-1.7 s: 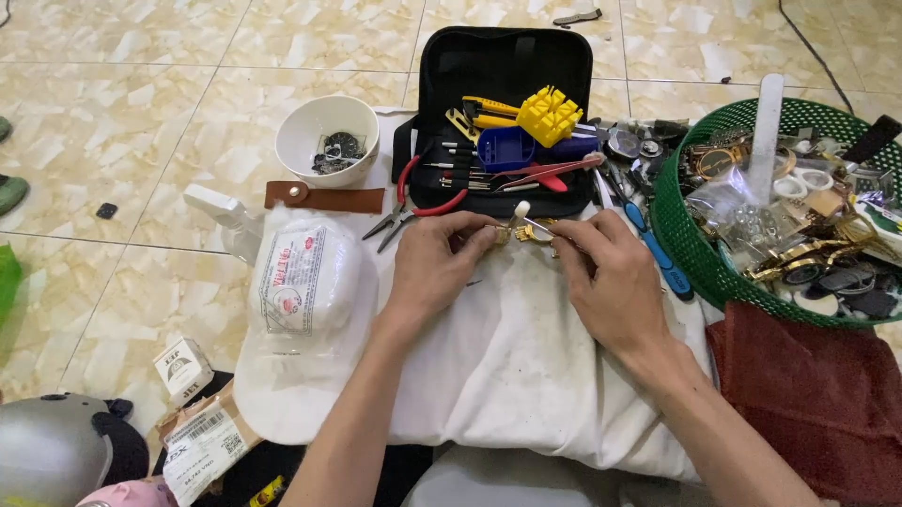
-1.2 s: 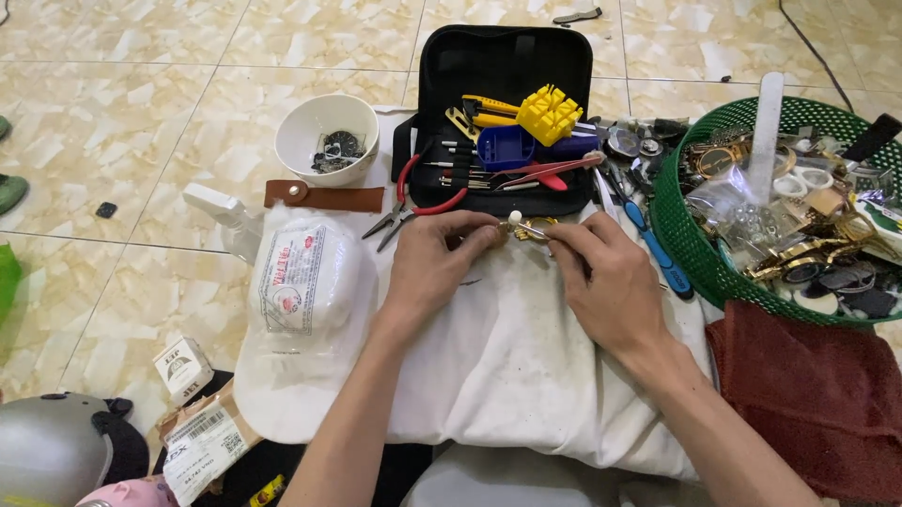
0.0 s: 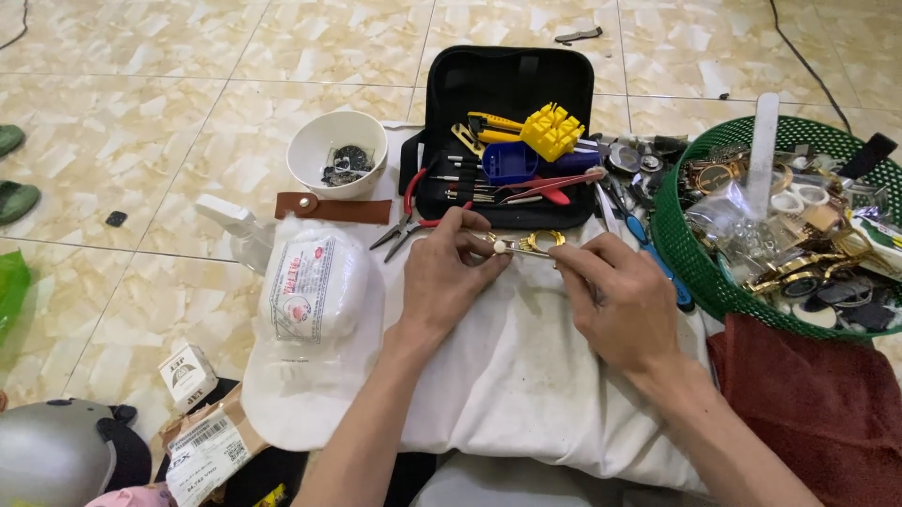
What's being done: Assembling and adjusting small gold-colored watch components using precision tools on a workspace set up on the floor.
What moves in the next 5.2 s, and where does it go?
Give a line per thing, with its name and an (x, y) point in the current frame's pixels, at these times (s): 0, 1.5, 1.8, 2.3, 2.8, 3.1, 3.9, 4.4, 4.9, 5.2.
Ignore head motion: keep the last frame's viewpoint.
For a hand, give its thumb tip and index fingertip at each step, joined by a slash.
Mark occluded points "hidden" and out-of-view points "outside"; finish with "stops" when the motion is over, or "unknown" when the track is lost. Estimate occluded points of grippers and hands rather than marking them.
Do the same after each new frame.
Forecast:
small watchmaker's hammer with white tip: (533, 252) (545, 234) (552, 234) (635, 286) stops
gold watch case with link band: (544, 242) (544, 242) (544, 242) (512, 250) (516, 242) (516, 241) (516, 242) (517, 242) (521, 249) (538, 253)
left hand: (504, 266)/(490, 232) (506, 264)/(491, 220) (505, 259)/(490, 218) (484, 236)/(495, 220) (484, 252)/(482, 229) (489, 251)/(494, 226) (484, 253)/(487, 236) (476, 241)/(481, 236) (490, 238)/(493, 232) (500, 246)/(499, 232)
right hand: (563, 258)/(551, 257) (581, 248)/(565, 243) (582, 247)/(573, 234) (506, 257)/(501, 235) (505, 250)/(503, 223) (509, 246)/(508, 222) (508, 248)/(509, 226) (508, 251)/(509, 230) (518, 240)/(507, 238) (520, 239)/(513, 239)

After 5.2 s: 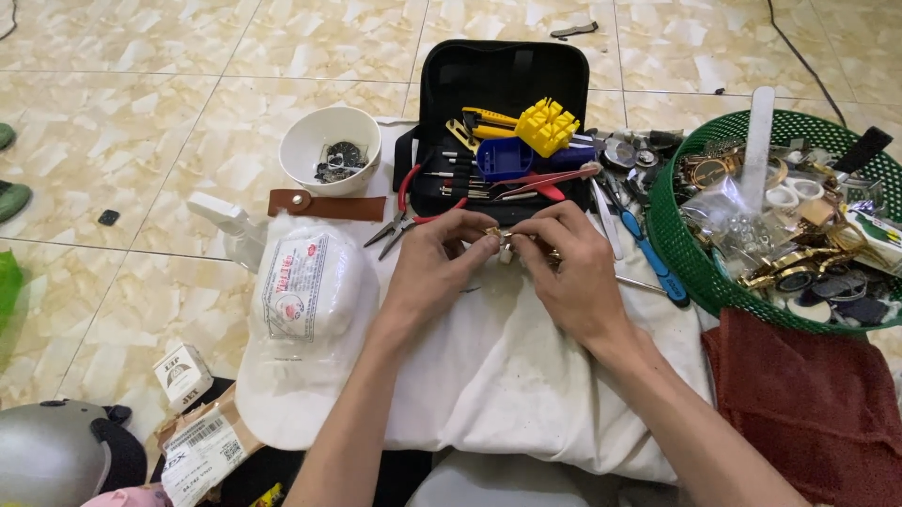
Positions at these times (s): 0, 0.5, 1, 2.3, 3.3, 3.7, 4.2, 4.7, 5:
gold watch band clasp piece: (495, 234) (500, 237) (500, 241) (505, 245) (492, 231) (514, 246) (505, 226) stops
left hand: (498, 241)/(496, 227) (504, 247)/(503, 233) (502, 256)/(500, 245) (509, 263)/(505, 244) (489, 247)/(490, 231) (513, 266)/(511, 246) (507, 243)/(506, 227) (498, 244)/(497, 230) (498, 243)/(499, 229)
right hand: (517, 234)/(511, 233) (522, 237)/(519, 237) (517, 240)/(516, 239) (514, 268)/(512, 263) (478, 292)/(470, 286) (539, 247)/(528, 239) (543, 248)/(519, 249) (548, 243)/(524, 240) (519, 256)/(504, 245)

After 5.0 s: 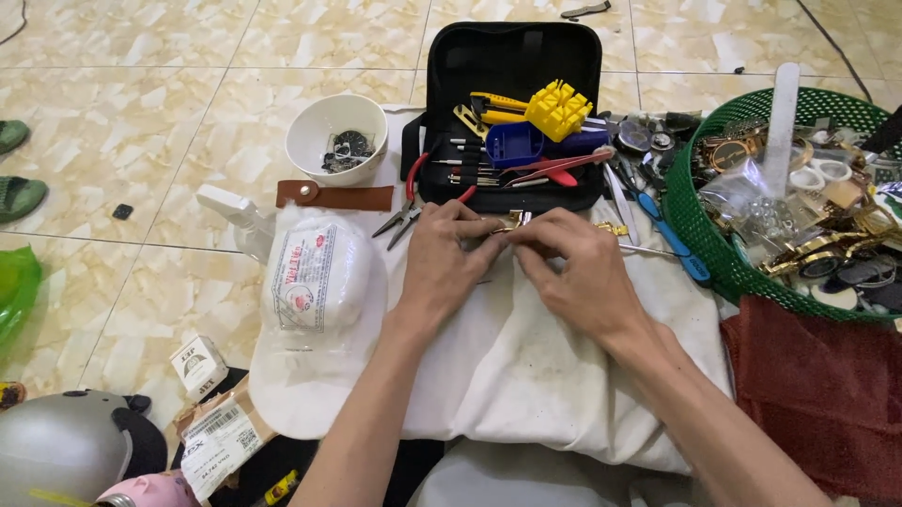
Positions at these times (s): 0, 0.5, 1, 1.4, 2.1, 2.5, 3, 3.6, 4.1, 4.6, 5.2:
small watchmaker's hammer with white tip: (640, 249) (640, 249) (640, 249) (640, 249) (640, 249) (640, 249) (640, 249) (640, 249) (547, 238) (547, 228) (530, 224)
right hand: (523, 249)/(508, 238) (523, 217)/(525, 192) (519, 222)/(517, 209) (512, 224)/(508, 198) (512, 229)/(514, 187) (509, 229)/(503, 195) (516, 235)/(502, 224) (523, 236)/(503, 231) (565, 242)/(561, 232) (563, 230)/(566, 230) (548, 226)/(543, 225)

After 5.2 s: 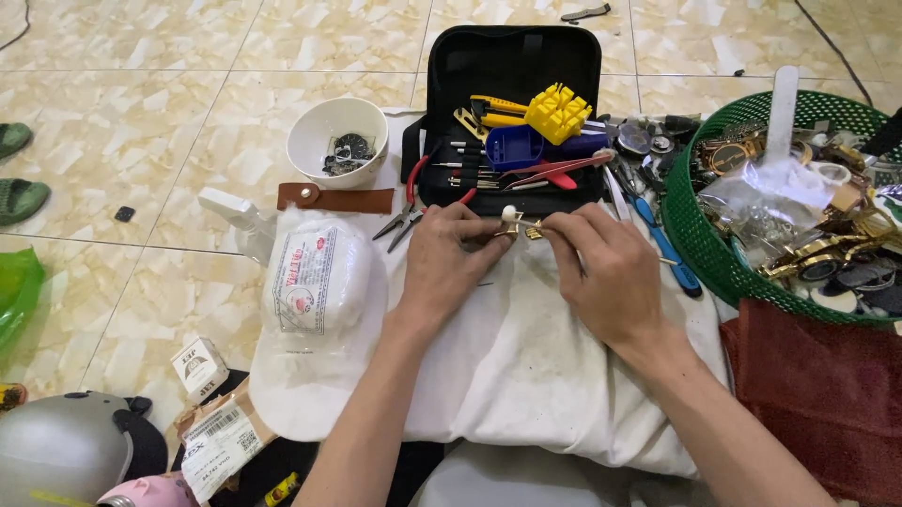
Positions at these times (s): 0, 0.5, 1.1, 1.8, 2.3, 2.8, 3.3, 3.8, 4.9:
small watchmaker's hammer with white tip: (530, 223) (537, 219) (543, 215) (540, 225) (533, 220) (532, 220) (531, 223) (537, 214) (543, 208)
left hand: (506, 241)/(503, 228) (504, 242)/(503, 231) (491, 217)/(499, 220) (503, 227)/(504, 224) (503, 242)/(503, 232) stops
right hand: (549, 227)/(543, 225) (559, 225)/(550, 224) (562, 222)/(558, 222) (557, 231)/(553, 230) (558, 231)/(546, 224) (560, 228)/(539, 221) (559, 228)/(539, 221) (564, 221)/(544, 214) (572, 219)/(547, 206)

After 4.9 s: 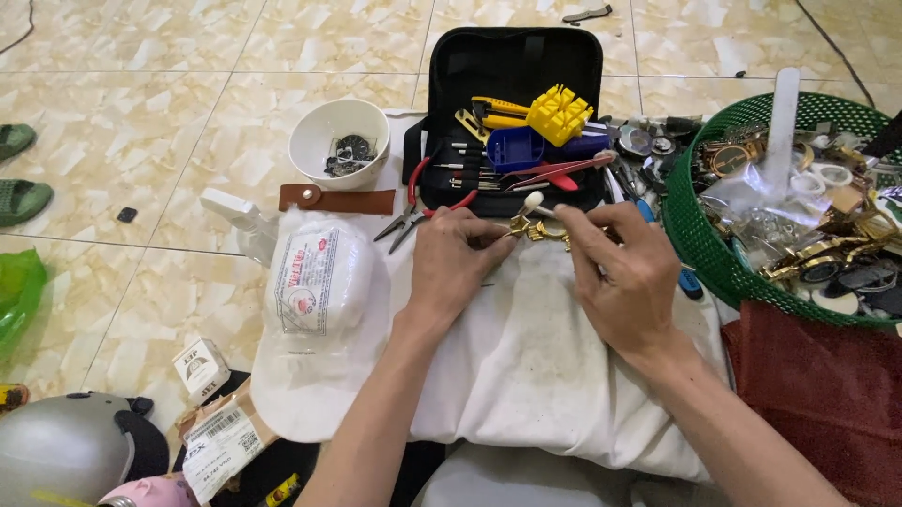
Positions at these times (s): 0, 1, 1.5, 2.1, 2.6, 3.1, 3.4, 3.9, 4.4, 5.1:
small watchmaker's hammer with white tip: (545, 210) (531, 225) (532, 227) (566, 205) (638, 246) (635, 240) (635, 241) (636, 239) (566, 199) (563, 201)
gold watch band clasp piece: (517, 225) (514, 232) (515, 234) (519, 227) (514, 233) (510, 226) (503, 218) (510, 219) (483, 209) (495, 220)
left hand: (509, 242)/(506, 233) (511, 243)/(506, 236) (512, 246)/(507, 236) (512, 242)/(505, 236) (508, 234)/(511, 235) (494, 213)/(505, 225) (492, 209)/(505, 198) (516, 224)/(512, 208) (483, 218)/(488, 206) (501, 230)/(498, 218)
right hand: (574, 221)/(549, 208) (561, 232)/(544, 223) (567, 229)/(542, 230) (593, 214)/(573, 205) (526, 244)/(515, 219) (516, 241)/(515, 220) (516, 230)/(514, 210) (517, 233)/(513, 203) (561, 235)/(542, 218) (563, 240)/(553, 229)

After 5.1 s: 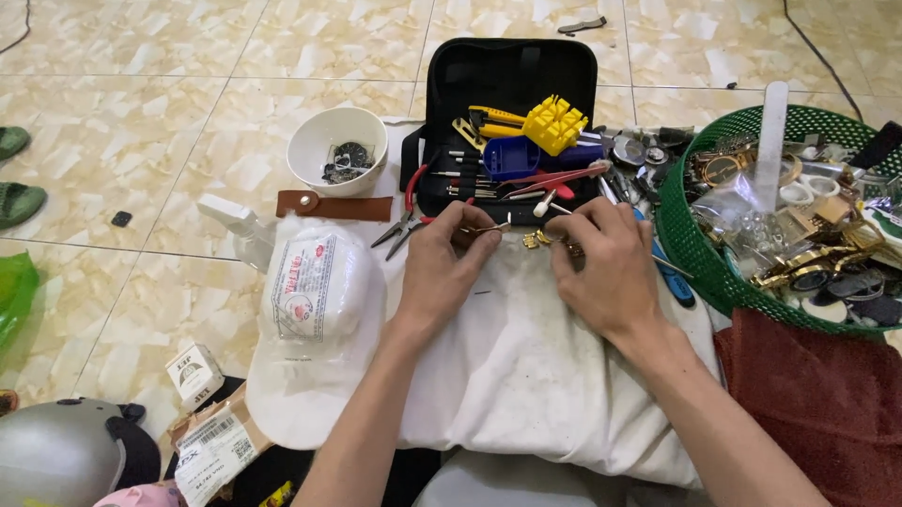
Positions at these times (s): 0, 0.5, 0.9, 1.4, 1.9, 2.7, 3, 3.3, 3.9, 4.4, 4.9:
small watchmaker's hammer with white tip: (558, 208) (553, 207) (549, 205) (544, 208) (622, 243) (544, 205) (545, 204) (545, 205) (554, 207) stops
gold watch band clasp piece: (492, 227) (497, 231) (500, 234) (501, 246) (509, 233) (489, 218) (492, 220) (504, 223) (507, 227) (505, 240) (504, 238)
left hand: (497, 237)/(495, 225) (500, 241)/(495, 222) (506, 243)/(499, 225) (518, 261)/(513, 227) (511, 244)/(512, 232) (497, 227)/(496, 209) (497, 228)/(499, 212) (499, 225)/(507, 217) (501, 230)/(506, 225) (503, 242)/(509, 236) (496, 242)/(501, 238)
right hand: (559, 247)/(549, 236) (539, 253)/(533, 240) (536, 256)/(533, 245) (518, 241)/(518, 233) (514, 259)/(509, 229) (526, 227)/(513, 223) (521, 231)/(515, 228) (520, 233)/(517, 232) (518, 237)/(515, 234) (576, 218)/(570, 219) (559, 249)/(551, 239)

